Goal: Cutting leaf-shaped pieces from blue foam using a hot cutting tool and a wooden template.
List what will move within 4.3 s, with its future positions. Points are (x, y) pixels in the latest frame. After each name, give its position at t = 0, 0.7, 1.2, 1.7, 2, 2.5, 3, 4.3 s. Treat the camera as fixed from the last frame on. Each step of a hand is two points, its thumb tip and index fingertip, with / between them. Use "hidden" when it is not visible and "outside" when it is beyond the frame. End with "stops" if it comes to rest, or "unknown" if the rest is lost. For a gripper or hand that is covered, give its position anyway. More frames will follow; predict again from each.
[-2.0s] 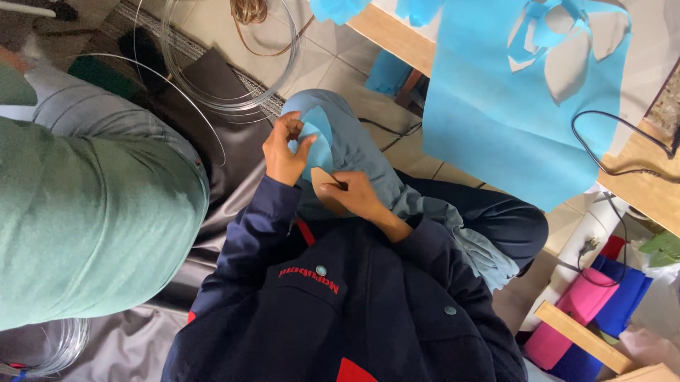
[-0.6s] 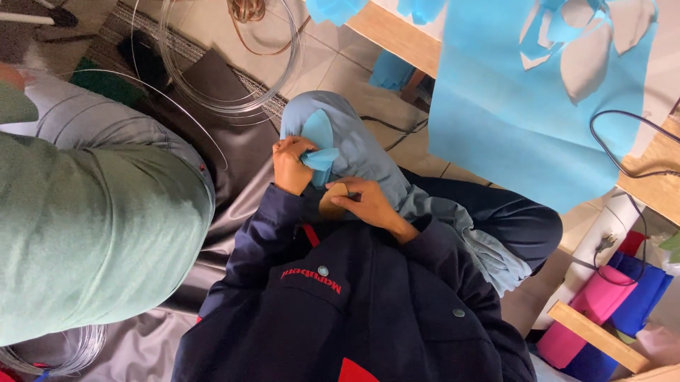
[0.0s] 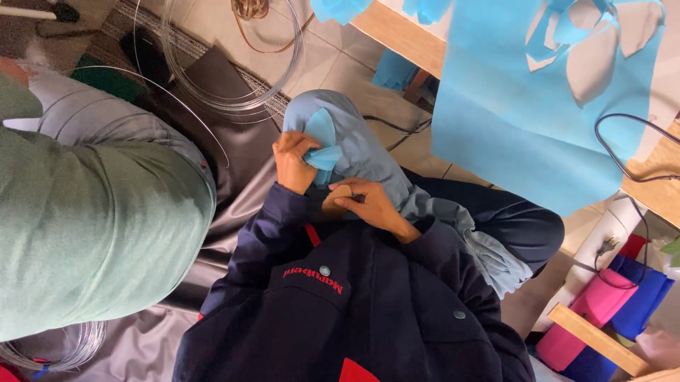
wooden leaf-shaped template: (337, 199) (340, 200) (342, 202) (395, 204) (482, 204) (564, 155) (585, 63) (528, 45)
blue sheet with leaf-shaped holes: (544, 101) (544, 101) (544, 101) (544, 101) (539, 116) (530, 99) (528, 104) (533, 94)
left hand: (317, 147)/(321, 151) (321, 152)/(321, 150) (321, 152)/(322, 146) (349, 147)/(326, 123) (493, 120)/(498, 82) (523, 105)/(528, 60) (518, 98)/(518, 55) (514, 60)/(520, 52)
right hand: (336, 198)/(333, 194) (339, 199)/(336, 194) (342, 202)/(338, 195) (398, 197)/(396, 190) (487, 209)/(494, 205) (593, 135)/(584, 142) (595, 19)/(592, 36) outside

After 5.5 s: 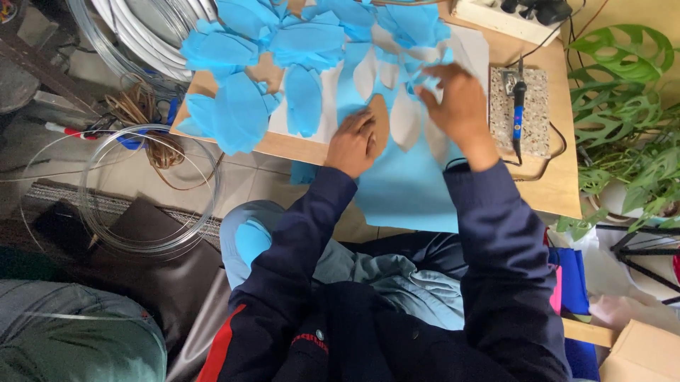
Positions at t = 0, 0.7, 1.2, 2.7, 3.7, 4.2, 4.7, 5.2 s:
blue sheet with leaf-shaped holes: (406, 151) (417, 146) (418, 149) (419, 144) (413, 158) stops
blue and black soldering iron: (518, 115) (518, 115) (518, 115) (518, 115) (527, 119) (519, 86) (446, 78) (442, 83)
left hand: (371, 133)/(374, 123) (377, 135)/(376, 121) (387, 145)/(379, 116) (363, 126)/(367, 114) (365, 135)/(371, 127) (380, 140)/(375, 119) (383, 136)/(381, 116) (384, 137)/(383, 117)
right hand: (420, 93)/(423, 74) (390, 170)/(396, 152) (395, 170)/(400, 150) (436, 196)/(441, 180) (532, 128)/(529, 121) (501, 80)/(507, 70) (432, 74)/(437, 71) (428, 77)/(433, 77)

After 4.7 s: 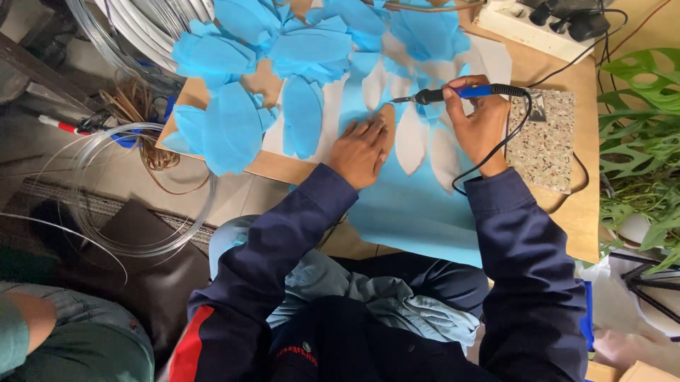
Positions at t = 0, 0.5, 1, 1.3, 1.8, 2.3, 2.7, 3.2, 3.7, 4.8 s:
blue and black soldering iron: (462, 92) (458, 96) (461, 97) (461, 98) (460, 98) (464, 100) (466, 117) (451, 131) (450, 130) (442, 161)
left hand: (386, 151)/(387, 128) (388, 152)/(388, 129) (387, 153)/(387, 132) (387, 152)/(387, 132) (384, 148)/(388, 132) (363, 135)/(379, 126) (372, 147)/(378, 128) (379, 154)/(382, 124) stops
right hand: (447, 90)/(453, 88) (442, 94)/(448, 94) (445, 94)/(450, 97) (448, 96)/(453, 97) (446, 95)/(449, 97) (448, 100)/(453, 96) (451, 110)/(453, 114) (435, 121)/(443, 121) (435, 121)/(443, 120) (427, 148)/(432, 148)

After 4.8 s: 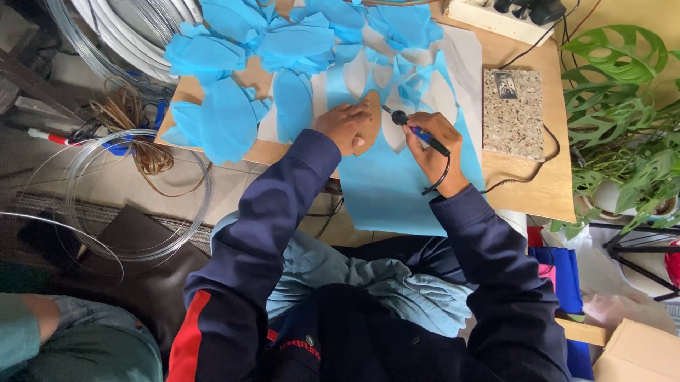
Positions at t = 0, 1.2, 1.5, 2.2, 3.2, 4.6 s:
blue and black soldering iron: (419, 132) (409, 141) (407, 146) (397, 167) (382, 194) (377, 205)
right hand: (404, 122)/(408, 122) (395, 128)/(399, 128) (394, 134)/(399, 134) (381, 153)/(386, 153) (366, 182)/(369, 178) (360, 194)/(363, 189)

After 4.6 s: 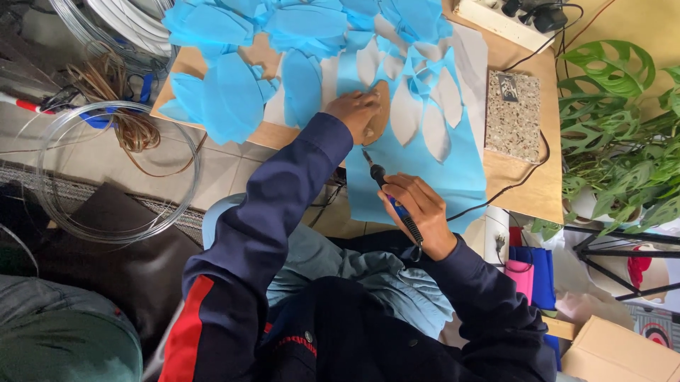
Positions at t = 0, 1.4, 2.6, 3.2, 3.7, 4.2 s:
blue and black soldering iron: (394, 201) (443, 103) (439, 140) (426, 161) (417, 173) (411, 180)
right hand: (377, 188)/(382, 184) (432, 94)/(439, 93) (429, 128)/(431, 130) (415, 148)/(417, 150) (405, 160)/(409, 160) (397, 171)/(403, 167)

